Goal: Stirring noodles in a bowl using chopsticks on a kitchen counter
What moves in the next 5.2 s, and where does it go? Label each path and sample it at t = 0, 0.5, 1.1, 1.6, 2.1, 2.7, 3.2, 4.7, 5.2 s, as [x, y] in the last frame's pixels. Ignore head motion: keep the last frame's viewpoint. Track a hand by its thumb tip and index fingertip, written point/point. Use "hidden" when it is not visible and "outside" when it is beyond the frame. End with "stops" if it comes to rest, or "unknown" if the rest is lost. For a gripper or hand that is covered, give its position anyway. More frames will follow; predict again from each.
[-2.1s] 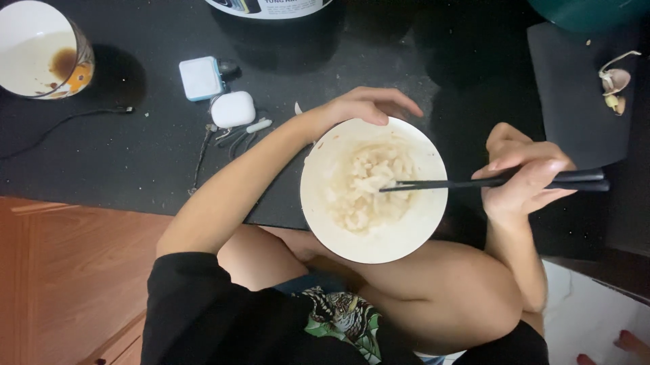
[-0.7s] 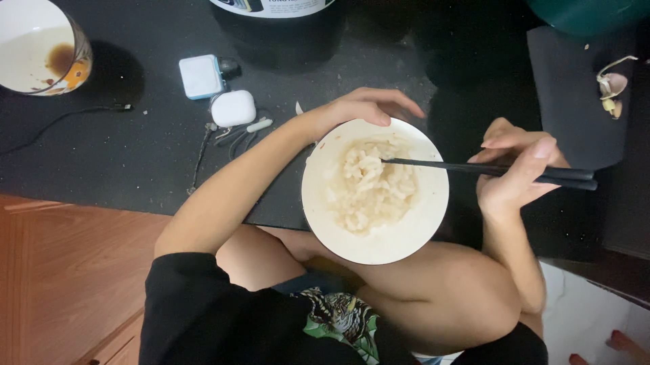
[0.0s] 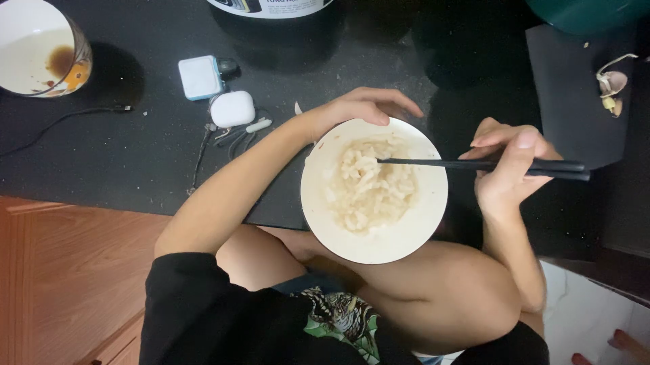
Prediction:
pair of black chopsticks: [484, 165] [458, 183] [448, 197] [469, 186] [495, 173] [459, 175] [462, 185] [466, 194] [427, 196]
right hand: [524, 134]/[483, 144] [469, 163]/[445, 173] [464, 173]/[441, 194] [514, 146]/[472, 182] [571, 153]/[500, 161] [479, 145]/[444, 166] [507, 152]/[471, 175] [527, 216]/[487, 197] [394, 209]/[406, 186]

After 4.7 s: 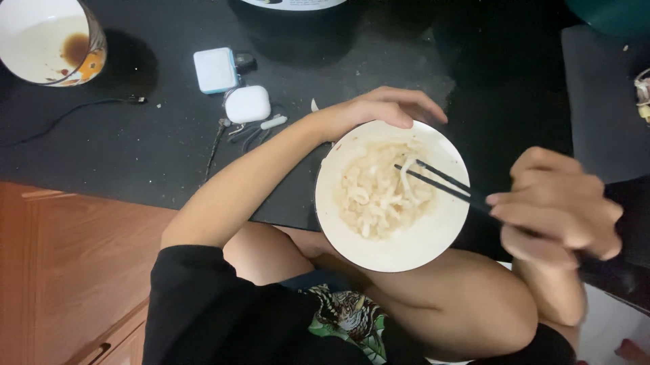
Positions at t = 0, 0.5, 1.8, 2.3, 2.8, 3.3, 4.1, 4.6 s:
pair of black chopsticks: [487, 207] [450, 214] [488, 195] [502, 208] [570, 167] [558, 174] [497, 251] [537, 248]
white noodles: [384, 192] [381, 195] [376, 199] [389, 166] [437, 156] [413, 170] [396, 194] [397, 191]
left hand: [411, 123]/[443, 124] [410, 126]/[444, 121] [405, 128]/[438, 121] [419, 90]/[446, 87] [444, 76]/[475, 75] [422, 94]/[434, 115] [415, 105]/[426, 129] [417, 112]/[451, 118]
right hand: [555, 237]/[509, 210] [415, 227]/[426, 200] [497, 144]/[470, 182] [509, 176]/[484, 204] [522, 146]/[523, 174] [521, 163]/[530, 192] [485, 241]/[468, 239] [512, 235]/[504, 244]

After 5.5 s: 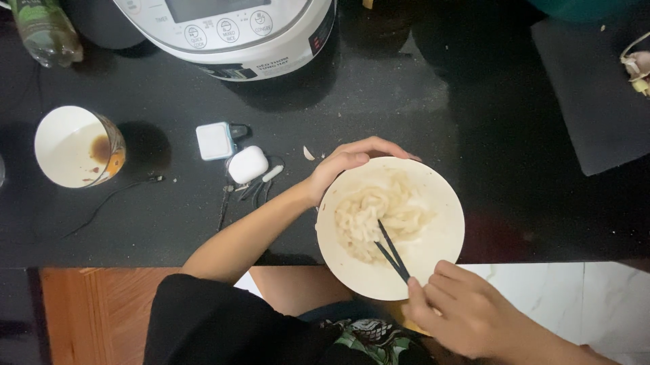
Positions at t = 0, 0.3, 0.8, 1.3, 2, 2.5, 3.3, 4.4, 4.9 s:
pair of black chopsticks: [411, 287] [415, 284] [504, 290] [516, 292] [534, 274] [517, 244] [469, 277] [483, 261] [484, 255]
right hand: [409, 297]/[410, 288] [399, 284]/[412, 272] [477, 287]/[472, 269] [517, 296]/[515, 298] [514, 265]/[504, 254] [493, 229]/[478, 240] [448, 264]/[435, 258] [463, 244]/[450, 256] [478, 229]/[452, 253]

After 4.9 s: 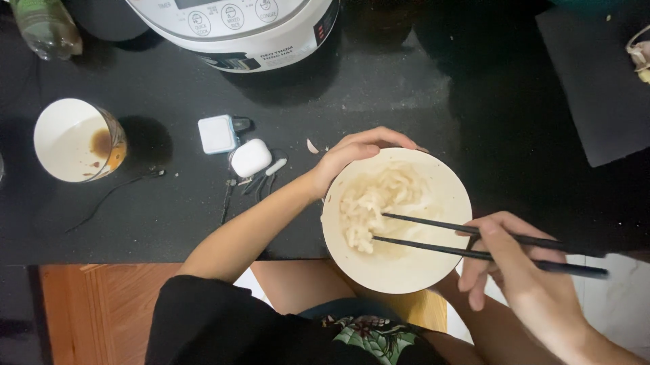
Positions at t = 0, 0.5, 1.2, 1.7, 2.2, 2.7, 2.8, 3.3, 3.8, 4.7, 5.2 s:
pair of black chopsticks: [490, 246] [507, 296] [478, 307] [427, 297] [468, 282] [454, 312] [443, 305] [457, 286] [507, 279] [514, 240] [489, 242]
right hand: [483, 220]/[457, 244] [497, 302]/[480, 280] [463, 312]/[442, 297] [417, 300]/[406, 281] [457, 280]/[454, 274] [464, 334]/[447, 308] [440, 317]/[428, 297] [434, 271]/[435, 267] [508, 288]/[494, 264] [490, 219]/[474, 231] [463, 231]/[449, 236]

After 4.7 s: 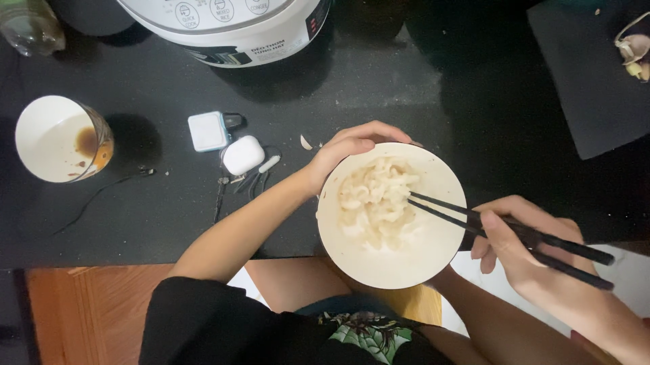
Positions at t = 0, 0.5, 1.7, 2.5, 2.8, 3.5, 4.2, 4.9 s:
pair of black chopsticks: [510, 234] [485, 236] [458, 276] [491, 309] [472, 299] [451, 276] [504, 273] [451, 285]
right hand: [486, 213]/[470, 226] [459, 226]/[446, 231] [434, 279]/[414, 257] [480, 313]/[454, 287] [453, 297]/[430, 277] [428, 263]/[426, 254] [494, 274]/[470, 265] [429, 277]/[422, 261]

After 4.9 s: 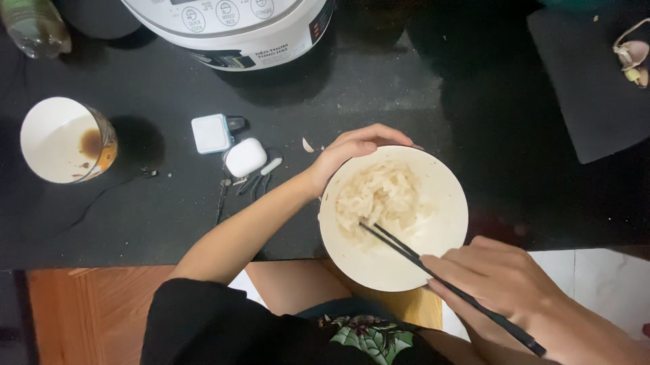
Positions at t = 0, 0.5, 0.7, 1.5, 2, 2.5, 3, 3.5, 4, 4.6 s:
pair of black chopsticks: [453, 288] [481, 269] [510, 278] [498, 240] [466, 241] [472, 276] [467, 305] [444, 275] [519, 256] [485, 266]
right hand: [431, 280]/[424, 264] [458, 261]/[449, 244] [495, 265]/[475, 248] [478, 230]/[459, 221] [448, 237]/[429, 227] [453, 274]/[427, 252] [454, 307]/[428, 282] [428, 270]/[417, 250] [522, 255]/[497, 246] [458, 254]/[438, 245]

